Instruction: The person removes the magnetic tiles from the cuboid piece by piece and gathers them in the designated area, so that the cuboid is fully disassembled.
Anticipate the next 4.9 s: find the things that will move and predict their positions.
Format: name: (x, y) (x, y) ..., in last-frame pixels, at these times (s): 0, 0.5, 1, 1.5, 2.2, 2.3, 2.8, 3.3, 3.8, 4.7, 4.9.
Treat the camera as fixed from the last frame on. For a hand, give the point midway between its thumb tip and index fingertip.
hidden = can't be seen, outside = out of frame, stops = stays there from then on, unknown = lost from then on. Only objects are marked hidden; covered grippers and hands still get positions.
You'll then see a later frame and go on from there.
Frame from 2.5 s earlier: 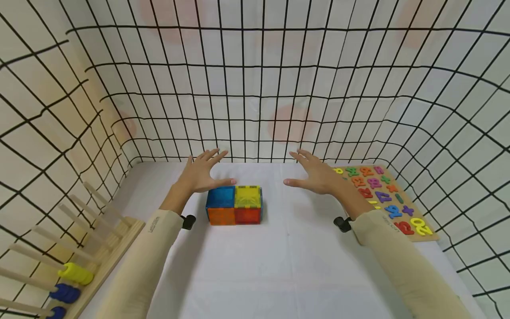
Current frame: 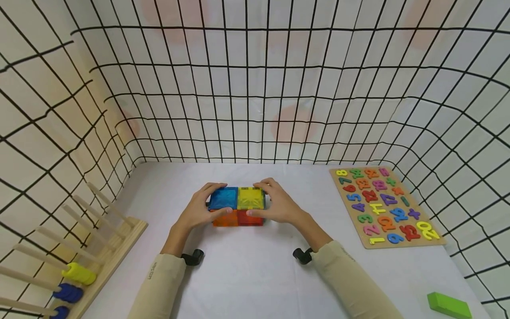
yellow square magnetic tile: (251, 198) (250, 198) (250, 199) (250, 199) (250, 200) (251, 198) (252, 197) (256, 195) (268, 186) (276, 176) (275, 177)
right hand: (253, 198) (252, 197) (251, 198) (251, 199) (251, 200) (252, 200) (254, 197) (258, 195) (270, 188) (278, 177) (277, 178)

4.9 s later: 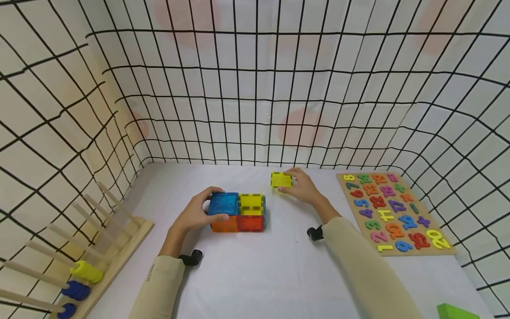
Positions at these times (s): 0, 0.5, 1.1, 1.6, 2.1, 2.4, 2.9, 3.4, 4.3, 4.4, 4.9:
right hand: (284, 181) (278, 182) (279, 181) (284, 179) (281, 188) (277, 197) (269, 206) (266, 208) stops

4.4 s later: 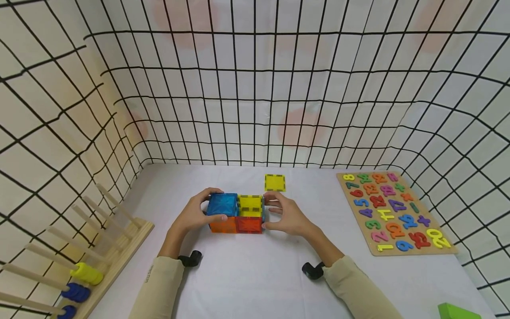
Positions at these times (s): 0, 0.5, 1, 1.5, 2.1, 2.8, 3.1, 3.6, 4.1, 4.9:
light blue square magnetic tile: (264, 212) (264, 213) (269, 210) (270, 209) (278, 205) (294, 189) (301, 184) stops
right hand: (266, 210) (266, 211) (270, 209) (271, 208) (277, 204) (293, 189) (300, 184) (300, 183) (300, 184) (289, 186)

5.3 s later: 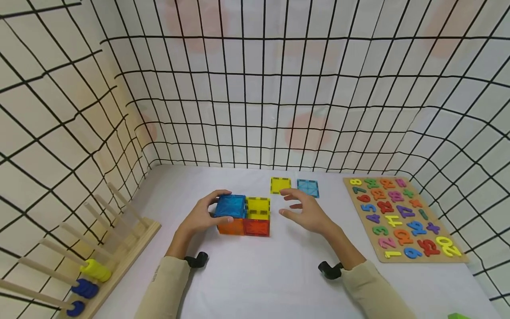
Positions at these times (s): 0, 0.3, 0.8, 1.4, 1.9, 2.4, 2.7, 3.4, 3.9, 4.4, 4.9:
red square magnetic tile: (257, 227) (257, 227) (257, 227) (257, 226) (257, 227) (258, 227) (260, 225) (267, 224) (274, 224) (283, 219) (307, 201)
right hand: (283, 201) (276, 208) (267, 214) (261, 219) (257, 221) (257, 221) (261, 218) (268, 214) (277, 210) (289, 208) (317, 190)

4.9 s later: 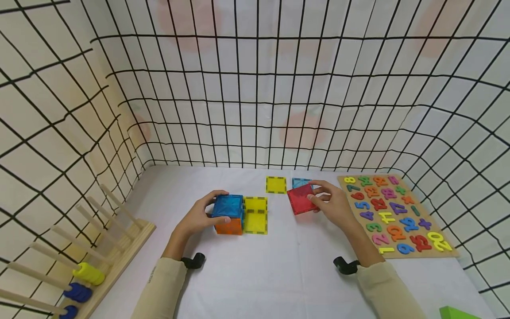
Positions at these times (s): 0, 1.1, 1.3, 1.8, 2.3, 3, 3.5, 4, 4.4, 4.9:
red square magnetic tile: (302, 199) (329, 186) (330, 186) (328, 188) stops
right hand: (312, 188) (339, 179) (340, 180) (339, 185) (338, 188) (324, 183) (290, 193) (268, 200) (263, 200) (258, 201)

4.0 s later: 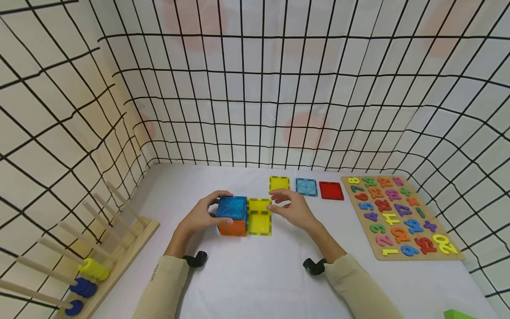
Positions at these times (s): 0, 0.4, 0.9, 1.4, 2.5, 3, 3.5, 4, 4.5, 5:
yellow square magnetic tile: (259, 205) (259, 205) (259, 205) (259, 204) (275, 200) (284, 201) (285, 204) (280, 206) stops
right hand: (272, 200) (267, 200) (262, 201) (259, 201) (282, 192) (293, 192) (294, 196) (288, 199) stops

